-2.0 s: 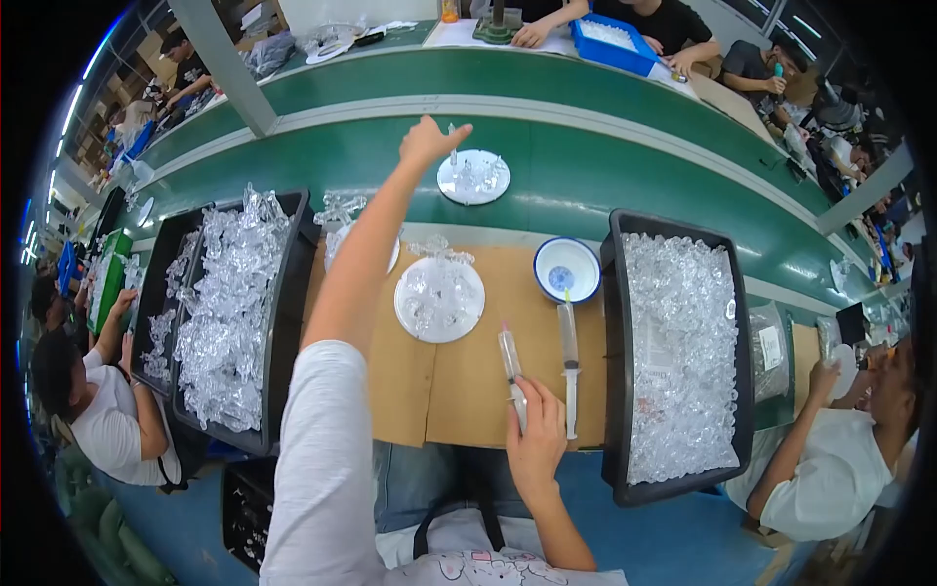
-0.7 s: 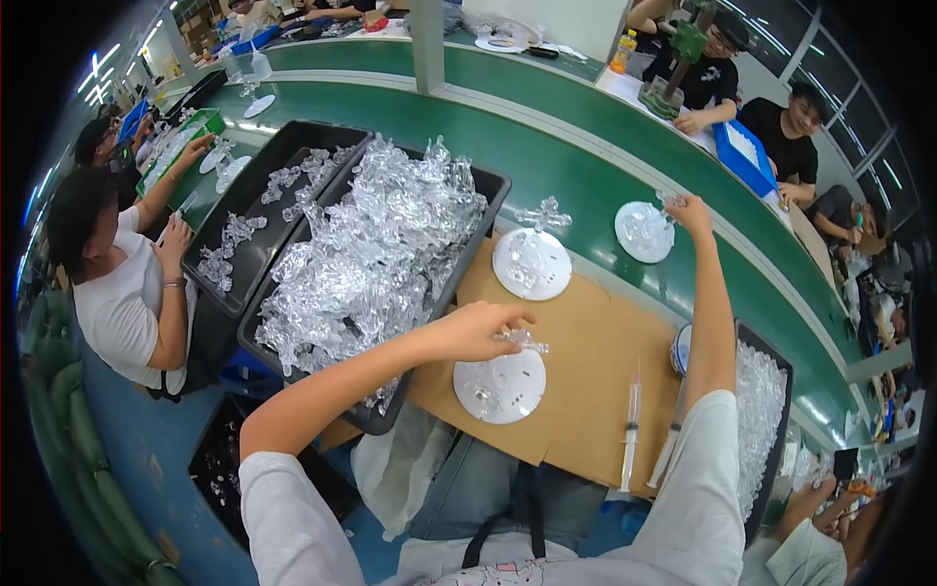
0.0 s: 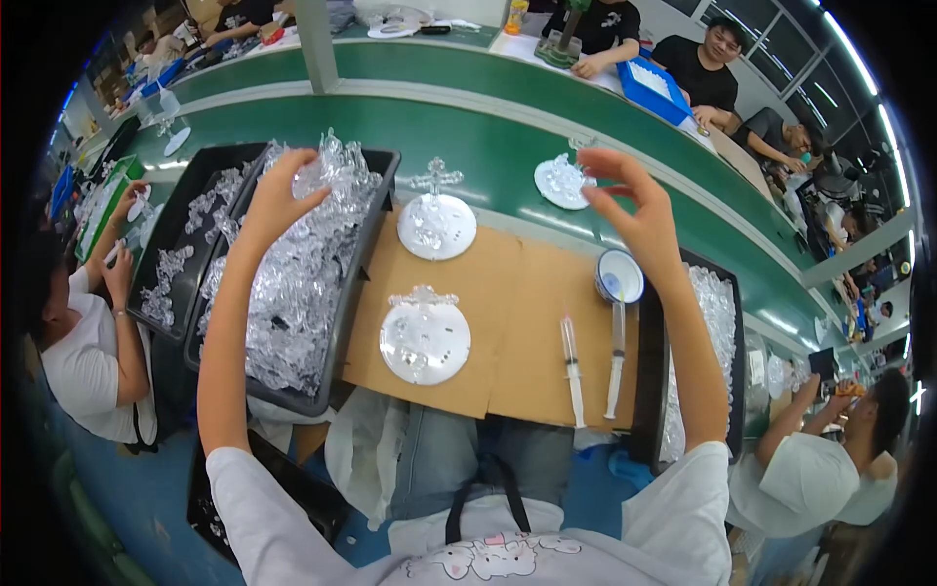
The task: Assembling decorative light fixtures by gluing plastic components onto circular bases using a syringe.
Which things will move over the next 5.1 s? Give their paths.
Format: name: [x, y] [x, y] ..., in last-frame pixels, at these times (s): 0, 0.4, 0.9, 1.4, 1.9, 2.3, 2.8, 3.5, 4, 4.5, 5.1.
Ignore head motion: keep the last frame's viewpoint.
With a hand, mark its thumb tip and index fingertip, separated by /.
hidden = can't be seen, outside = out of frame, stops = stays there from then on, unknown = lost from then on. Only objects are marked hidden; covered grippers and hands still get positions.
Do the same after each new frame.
tall clear plastic figurine: [310, 179] [482, 406] [474, 312] [463, 314] [456, 325] [473, 314] [462, 319] [450, 325] stops
small clear plastic figurine: hidden hidden hidden hidden hidden hidden hidden hidden [675, 387] [679, 381] [463, 354]
left hand: [322, 194]/[316, 159] [453, 419]/[458, 391] [431, 385]/[427, 357] [422, 391]/[428, 358] [421, 390]/[430, 358] [429, 389]/[433, 360] [424, 393]/[431, 358] [365, 426]/[372, 400] [425, 443]/[440, 427] [447, 440]/[457, 426] [435, 390]/[431, 364]
right hand: [586, 193]/[590, 151] [489, 418]/[485, 390] [484, 306]/[487, 298] [476, 320]/[482, 300] [470, 328]/[477, 308] [491, 308]/[494, 301] [477, 323]/[480, 308] [536, 346]/[537, 314] [665, 395]/[672, 382] [677, 386]/[684, 369] [457, 364]/[461, 349]

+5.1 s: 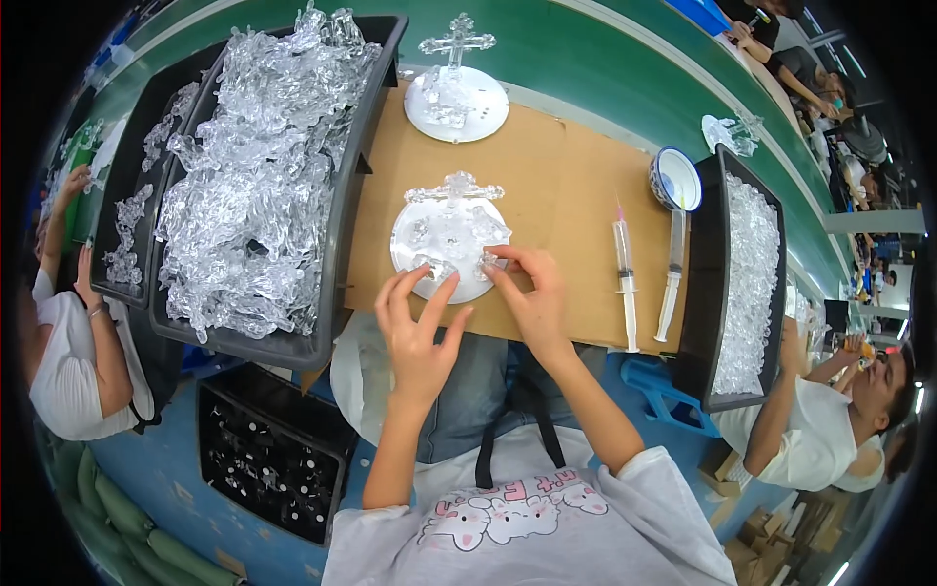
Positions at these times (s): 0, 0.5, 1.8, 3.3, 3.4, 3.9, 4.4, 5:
white round base with clear cross: [457, 103] [457, 103] [485, 135] [494, 145] stops
tall clear plastic figurine: hidden hidden [322, 158] [553, 114] [552, 115] [555, 117] stops
left hand: [461, 311]/[456, 279] [470, 302]/[468, 272] [317, 176]/[341, 145] [501, 94]/[517, 63] [502, 91]/[519, 63] [498, 87]/[519, 77] [499, 86]/[521, 76] [507, 85]/[518, 75]
right hand: [487, 275]/[490, 256] [489, 268]/[497, 253] [497, 79]/[495, 66] [558, 123]/[557, 114] [556, 124]/[556, 117] [559, 125]/[559, 121] [552, 137]/[557, 119] [562, 124]/[564, 123]

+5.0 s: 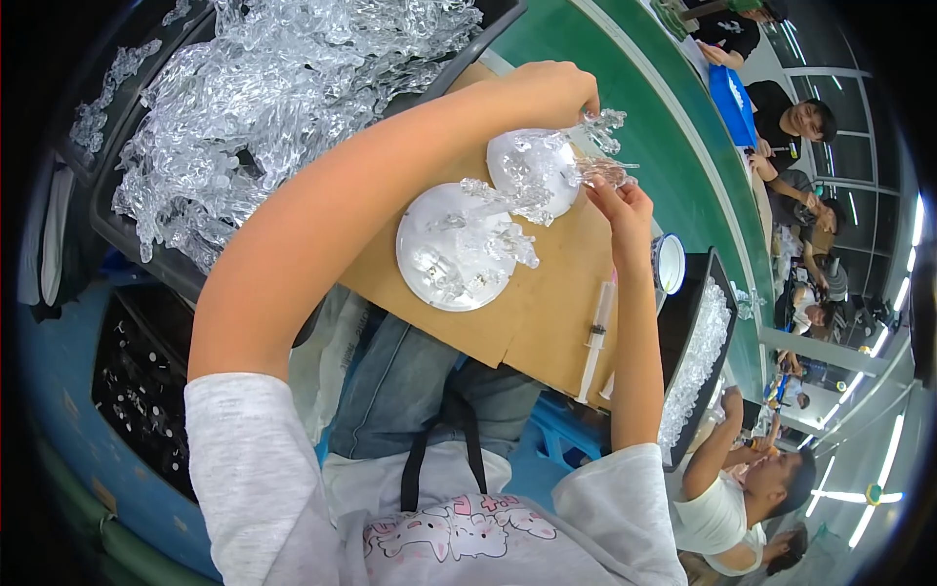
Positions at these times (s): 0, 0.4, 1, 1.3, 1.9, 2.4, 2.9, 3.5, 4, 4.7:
syringe with pink needle: [597, 337] [597, 337] [597, 337] [597, 337] [597, 337] [597, 337] [597, 337] [597, 337] [602, 326] [533, 385]
tall clear plastic figurine: [602, 173] [597, 170] [586, 165] stops
small clear plastic figurine: hidden hidden hidden hidden [660, 379] [588, 340] [564, 311] [539, 192] hidden hidden
left hand: [574, 117]/[586, 112] [575, 118]/[587, 113] [541, 82]/[563, 71] [296, 92]/[321, 66] [351, 329]/[383, 299] [566, 365]/[566, 334] [545, 328]/[551, 307] [416, 304]/[438, 261] [422, 303]/[434, 257] [424, 322]/[431, 272]
right hand: [598, 174]/[596, 172] [588, 174]/[595, 162] [575, 176]/[590, 153] [634, 236]/[653, 206] [658, 379]/[663, 374] [613, 335]/[603, 311] [573, 318]/[583, 288] [545, 192]/[554, 195] [578, 337]/[607, 319] [536, 417]/[539, 401]

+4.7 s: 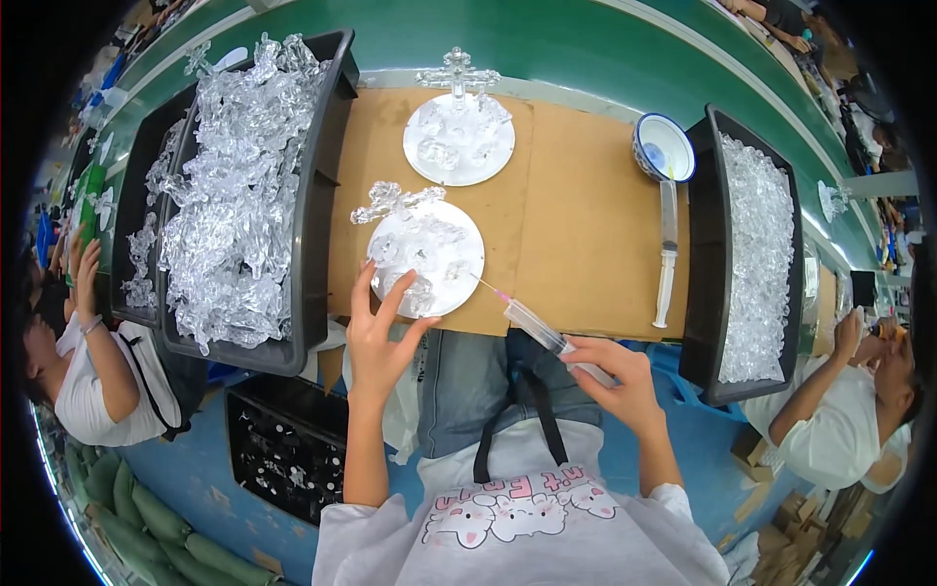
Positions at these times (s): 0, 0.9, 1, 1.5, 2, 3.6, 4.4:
white round base with clear cross: [426, 259] [428, 260] [428, 259] [431, 260] [426, 276] stops
left hand: [434, 319]/[412, 276] [440, 318]/[422, 277] [442, 320]/[431, 279] [427, 332]/[444, 285] [419, 331]/[437, 308] [418, 342]/[443, 301] [415, 350]/[430, 310]
right hand: [578, 373]/[569, 356] [585, 365]/[572, 350] [582, 363]/[571, 349] [580, 365]/[569, 350] [583, 381]/[571, 367] [603, 382]/[589, 371] [611, 363]/[590, 351]

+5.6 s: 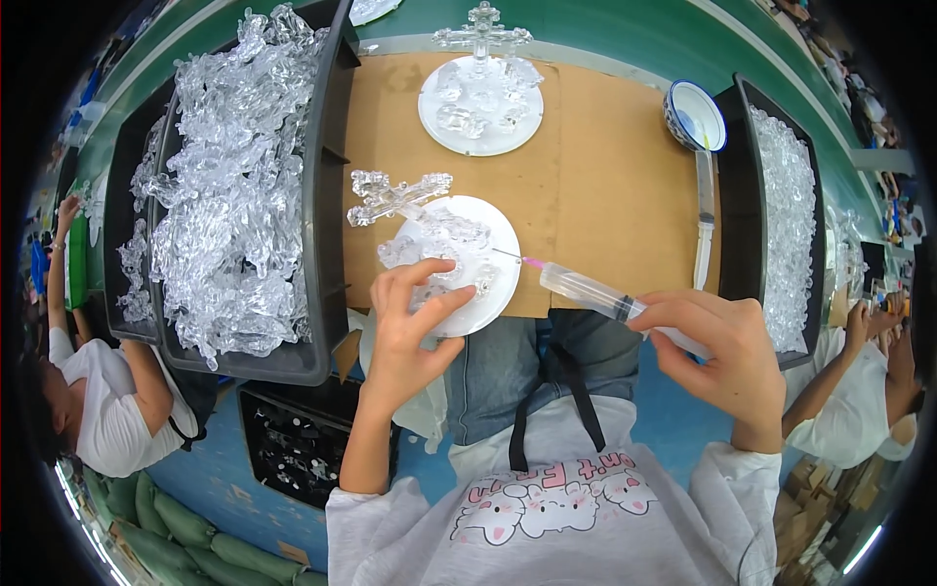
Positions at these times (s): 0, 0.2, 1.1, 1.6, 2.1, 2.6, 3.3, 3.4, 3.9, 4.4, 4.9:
white round base with clear cross: [455, 265] [460, 265] [465, 265] [462, 267] [461, 268] [460, 268] [446, 285] [445, 287] [448, 285] [464, 274] [487, 261]
syringe with pink needle: [615, 305] [616, 302] [620, 301] [619, 302] [617, 302] [614, 304] [630, 318] [625, 315] [632, 305] [626, 238] [621, 200]
left hand: [451, 335]/[469, 295] [454, 334]/[472, 294] [453, 333]/[475, 292] [459, 334]/[484, 301] [467, 327]/[492, 300] [460, 332]/[492, 302] [445, 340]/[463, 339] [449, 339]/[453, 345] [447, 339]/[457, 341] [458, 339]/[495, 318] [487, 326]/[515, 301]
right hand: [666, 336]/[650, 325] [673, 338]/[654, 321] [674, 330]/[665, 317] [670, 332]/[660, 318] [663, 330]/[654, 316] [660, 333]/[651, 320] [680, 347]/[670, 338] [676, 342]/[664, 336] [680, 340]/[668, 329] [646, 276]/[643, 261] [632, 247]/[639, 216]

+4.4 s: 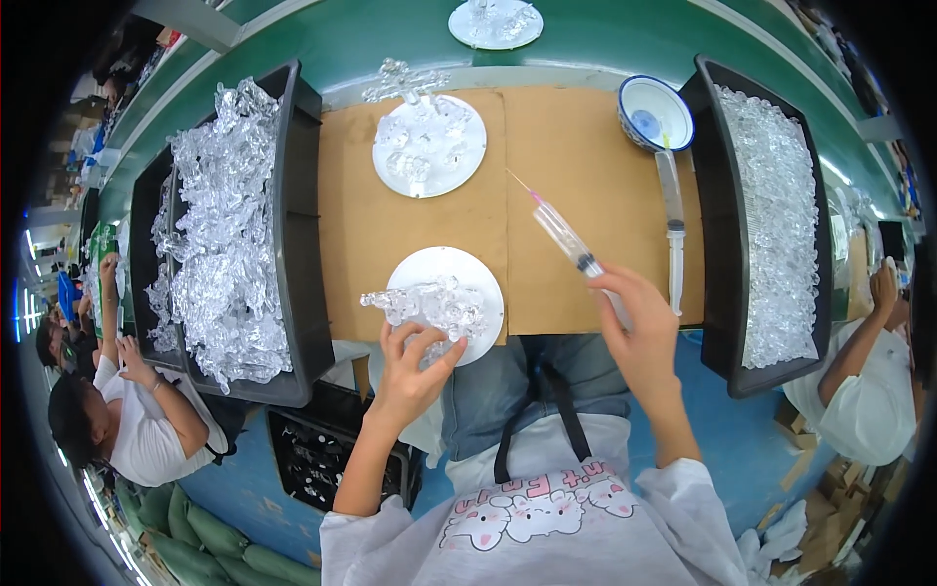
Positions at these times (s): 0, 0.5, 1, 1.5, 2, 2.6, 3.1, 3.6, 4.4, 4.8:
white round base with clear cross: [445, 303] [462, 291] [461, 296] [423, 306] outside outside stops
white round base with clear cross: [429, 145] [429, 145] [429, 145] [429, 145] [429, 145] [429, 145] [428, 160] [376, 165] stops
white round base with clear cross: [495, 23] [495, 23] [495, 23] [495, 23] [495, 23] [495, 23] [625, 37] [484, 186] [490, 254] [486, 259]
syringe with pink needle: [581, 259] [568, 222] [580, 237] stops
left hand: [440, 364]/[465, 346] [464, 352]/[485, 329] [472, 345]/[493, 315] [480, 344]/[495, 316] [434, 321]/[408, 287] [378, 191]/[354, 152] [401, 124]/[395, 115] [347, 152]/[321, 123] [443, 293]/[434, 259] [438, 293]/[431, 264]
right hand: [608, 296]/[601, 281] [589, 268]/[589, 236] [465, 288]/[452, 251] [462, 235]/[451, 204] outside outside [627, 7]/[613, 9] [532, 110]/[509, 94] outside outside

